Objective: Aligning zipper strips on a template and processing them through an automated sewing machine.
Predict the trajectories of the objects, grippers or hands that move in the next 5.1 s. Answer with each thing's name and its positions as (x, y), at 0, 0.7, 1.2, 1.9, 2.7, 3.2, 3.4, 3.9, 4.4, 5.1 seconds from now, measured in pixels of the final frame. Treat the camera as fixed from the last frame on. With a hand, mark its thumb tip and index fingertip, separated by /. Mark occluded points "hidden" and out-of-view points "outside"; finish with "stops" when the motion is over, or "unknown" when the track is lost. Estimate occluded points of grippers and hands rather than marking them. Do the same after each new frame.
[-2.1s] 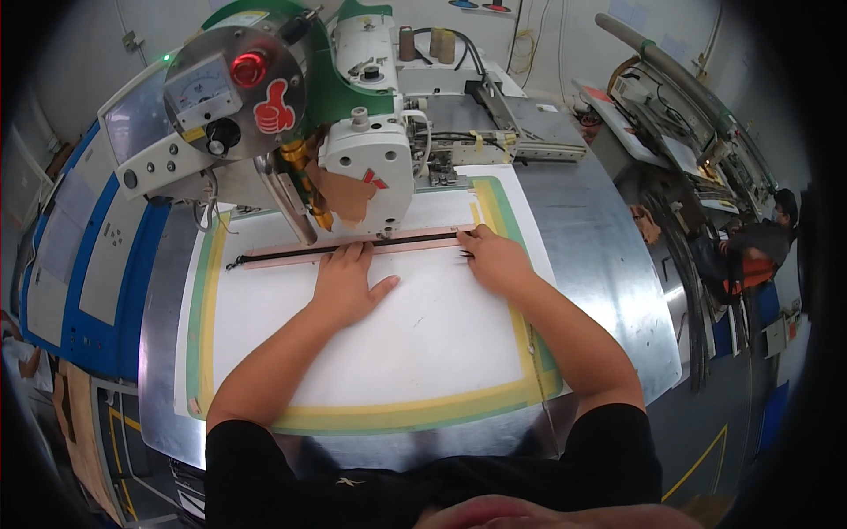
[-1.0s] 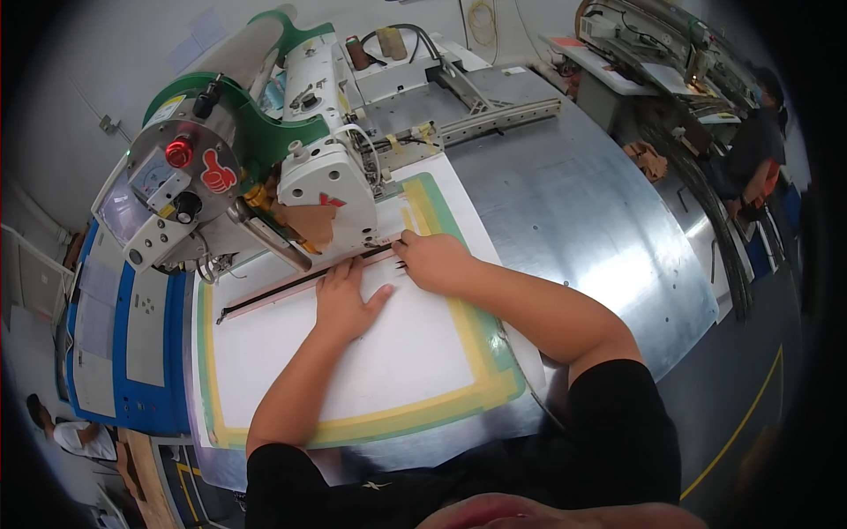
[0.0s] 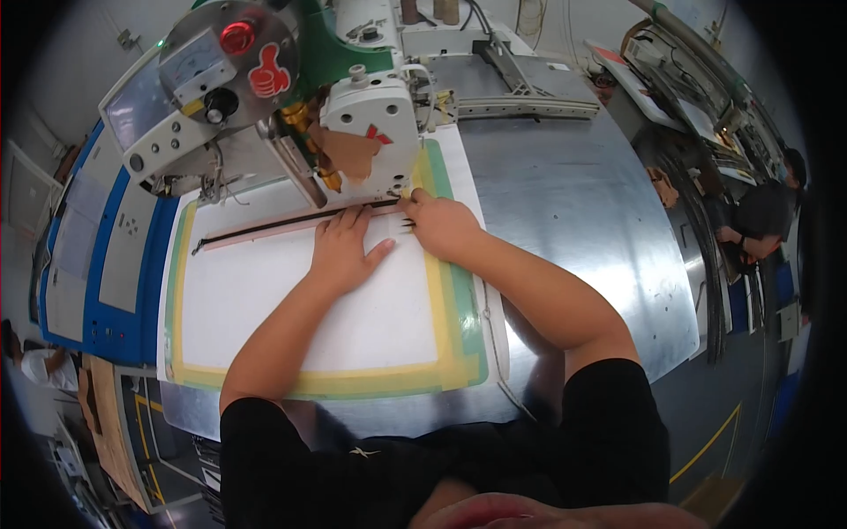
black strip with metal clasp: (298, 220) (338, 208) (334, 208) (334, 208) (394, 196) (487, 184) stops
black thread snips: (413, 224) (472, 207) (452, 197) (475, 170) (513, 193) (444, 198) (426, 201) (435, 196) (421, 214) (423, 213)
left hand: (389, 244)/(367, 208) (310, 236)/(288, 219) (307, 232)/(287, 217) (306, 232)/(288, 214) (314, 243)/(297, 214) (384, 243)/(374, 207) (405, 239)/(393, 201) (383, 227)/(370, 197) (396, 230)/(381, 196) (400, 230)/(383, 196)
right hand: (421, 223)/(408, 205) (474, 211)/(463, 194) (452, 204)/(453, 190) (470, 176)/(469, 162) (520, 194)/(515, 184) (456, 200)/(454, 200) (438, 202)/(438, 201) (447, 200)/(442, 199) (435, 212)/(418, 201) (434, 212)/(419, 201)

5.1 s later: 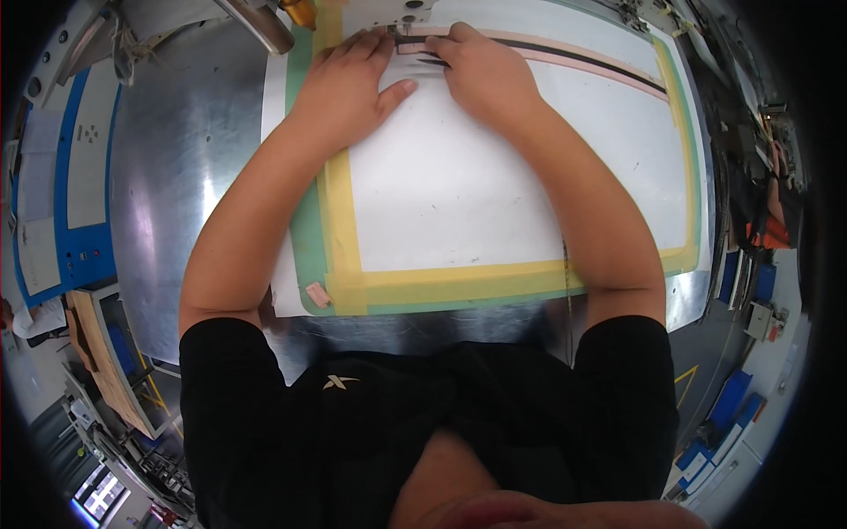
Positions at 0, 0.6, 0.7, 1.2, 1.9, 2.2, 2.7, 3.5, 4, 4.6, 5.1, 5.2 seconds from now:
black strip with metal clasp: (545, 49) (544, 48) (544, 48) (539, 47) (542, 49) (542, 47) (486, 39) (446, 37) (400, 38) (361, 41) (329, 47) (327, 47)
black thread snips: (439, 63) (444, 62) (444, 61) (447, 59) (484, 65) (468, 64) (515, 66) (476, 63) (554, 67) (539, 65) (506, 63) (501, 62)
left hand: (406, 83)/(385, 38) (410, 84)/(387, 36) (410, 85)/(386, 36) (410, 84)/(388, 35) (411, 83)/(387, 37) (428, 85)/(405, 41) (404, 90)/(364, 43) (451, 91)/(415, 39) (421, 86)/(387, 39) (425, 85)/(393, 39) (431, 84)/(397, 38) (433, 84)/(400, 37)
right hand: (457, 65)/(435, 48) (459, 64)/(436, 44) (458, 64)/(435, 44) (461, 64)/(435, 42) (498, 65)/(471, 43) (489, 67)/(461, 47) (526, 72)/(504, 44) (496, 67)/(469, 44) (566, 74)/(546, 50) (550, 71)/(529, 48) (522, 68)/(499, 44) (521, 65)/(496, 43)

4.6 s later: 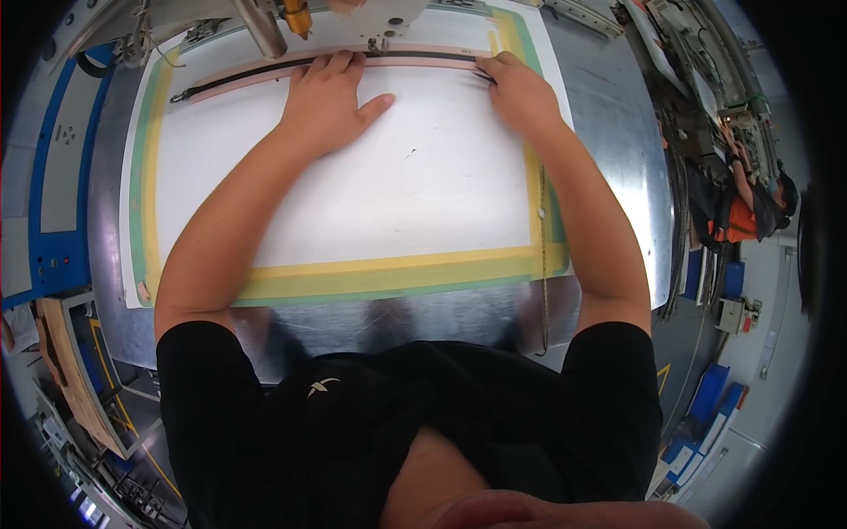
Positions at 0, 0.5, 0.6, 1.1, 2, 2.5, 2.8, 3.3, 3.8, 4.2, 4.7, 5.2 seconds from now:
black strip with metal clasp: (328, 57) (299, 61) (297, 61) (291, 61) (269, 66) (240, 75) (228, 67) (211, 177) (223, 189) (224, 184) (119, 265) (94, 402)
black thread snips: (488, 78) (457, 76) (453, 76) (439, 75) (428, 81) (426, 82) (432, 84) (420, 76) (391, 72) (472, 107) (481, 102) (486, 93)
left hand: (382, 97)/(356, 55) (388, 96)/(360, 54) (389, 96)/(363, 53) (408, 97)/(382, 54) (174, 95)/(161, 96) (136, 110)/(135, 123) (85, 98)/(92, 95) (114, 295)/(116, 289) (120, 296)/(124, 289) (204, 216)/(189, 208) (127, 298)/(126, 286) (93, 398)/(94, 394)
right hand: (498, 82)/(480, 63) (472, 80)/(452, 60) (471, 78)/(449, 59) (450, 76)/(429, 58) (437, 88)/(418, 72) (436, 90)/(417, 73) (437, 93)/(421, 75) (418, 82)/(413, 65) (401, 79)/(394, 70) (467, 113)/(463, 95) (476, 105)/(469, 87) (480, 94)/(473, 78)

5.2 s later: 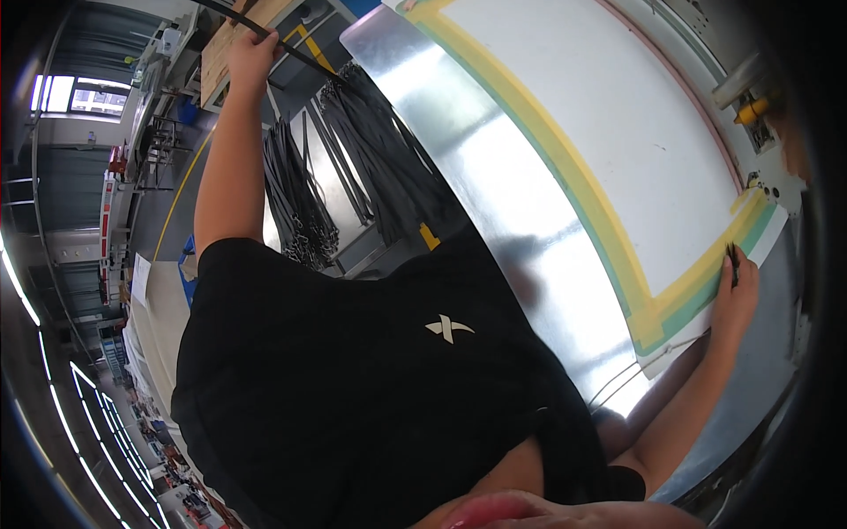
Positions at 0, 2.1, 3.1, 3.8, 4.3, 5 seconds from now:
black strip with metal clasp: hidden (314, 160) (605, 76) (702, 276) (730, 250) (757, 218)
black thread snips: (735, 264) (742, 269) (730, 288) (731, 398) (705, 236) (729, 184)
left hand: (274, 30)/(277, 32) (345, 204)/(343, 206) (522, 172)/(493, 152) (636, 167)/(621, 162) (683, 163)/(673, 159) (697, 131)/(711, 128)
right hand: (733, 260)/(738, 247) (739, 262)/(745, 250) (720, 272)/(729, 255) (722, 383)/(735, 372) (702, 228)/(712, 206) (733, 186)/(729, 162)

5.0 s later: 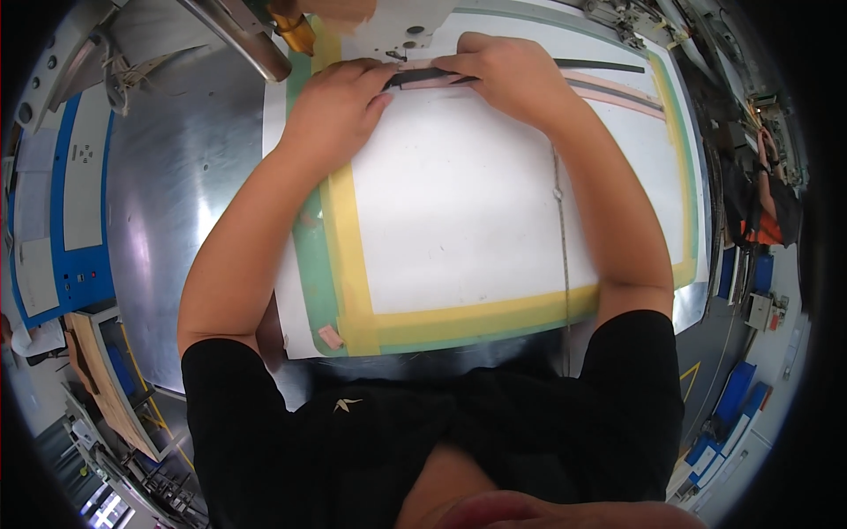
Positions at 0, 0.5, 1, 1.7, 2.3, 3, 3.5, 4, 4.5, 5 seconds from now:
black strip with metal clasp: (529, 65) (540, 73) (542, 81) (554, 90) (543, 84) (542, 86) (554, 82) (527, 75) (529, 75) (538, 76)
black thread snips: (467, 81) (475, 86) (474, 88) (469, 89) (470, 88) (470, 90) (443, 51) (598, 89) (647, 103) (683, 117)
left hand: (385, 96)/(391, 68) (369, 94)/(407, 74) (367, 100)/(406, 77) (363, 105)/(412, 77) (368, 105)/(407, 78) (373, 113)/(408, 79) (369, 106)/(408, 74) (364, 101)/(405, 69) (360, 100)/(399, 70) (367, 100)/(406, 69)
right hand: (473, 75)/(442, 63) (474, 82)/(450, 74) (474, 80)/(446, 78) (472, 80)/(444, 80) (475, 83)/(447, 81) (473, 83)/(446, 82) (437, 70)/(446, 50) (568, 85)/(606, 71) (652, 108)/(683, 109) (678, 118)/(676, 111)

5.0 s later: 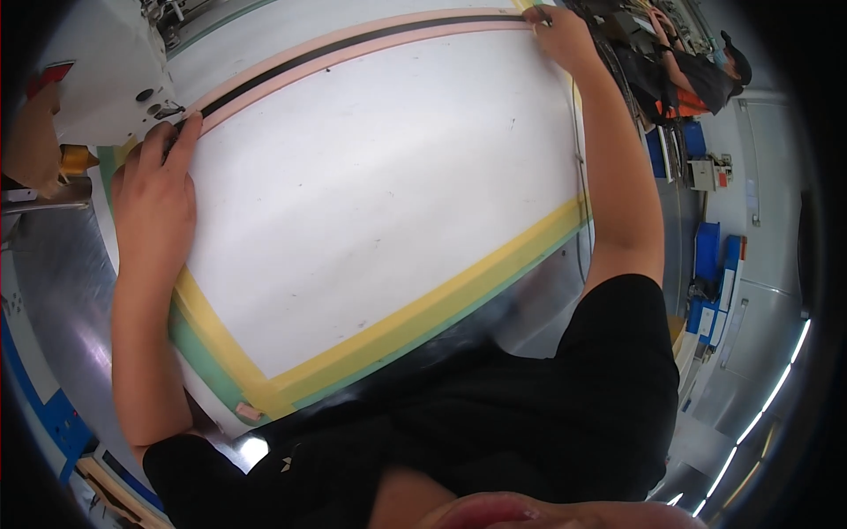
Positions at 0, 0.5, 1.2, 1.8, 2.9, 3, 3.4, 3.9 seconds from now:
black thread snips: (545, 17) (466, 25) (263, 106) (257, 107) (256, 106) stops
left hand: (167, 172)/(190, 118) (185, 163)/(199, 112) (193, 169)/(189, 125) (206, 165)/(182, 118) (211, 164)/(184, 118) (210, 164)/(183, 118) (210, 163)/(183, 116) (212, 157)/(185, 110)
right hand: (540, 20)/(535, 14) (519, 25)/(504, 19) (279, 94)/(244, 94) (274, 92)/(254, 98) (271, 93)/(252, 97) (269, 94)/(252, 96) (270, 93)/(254, 96) (272, 85)/(258, 94)

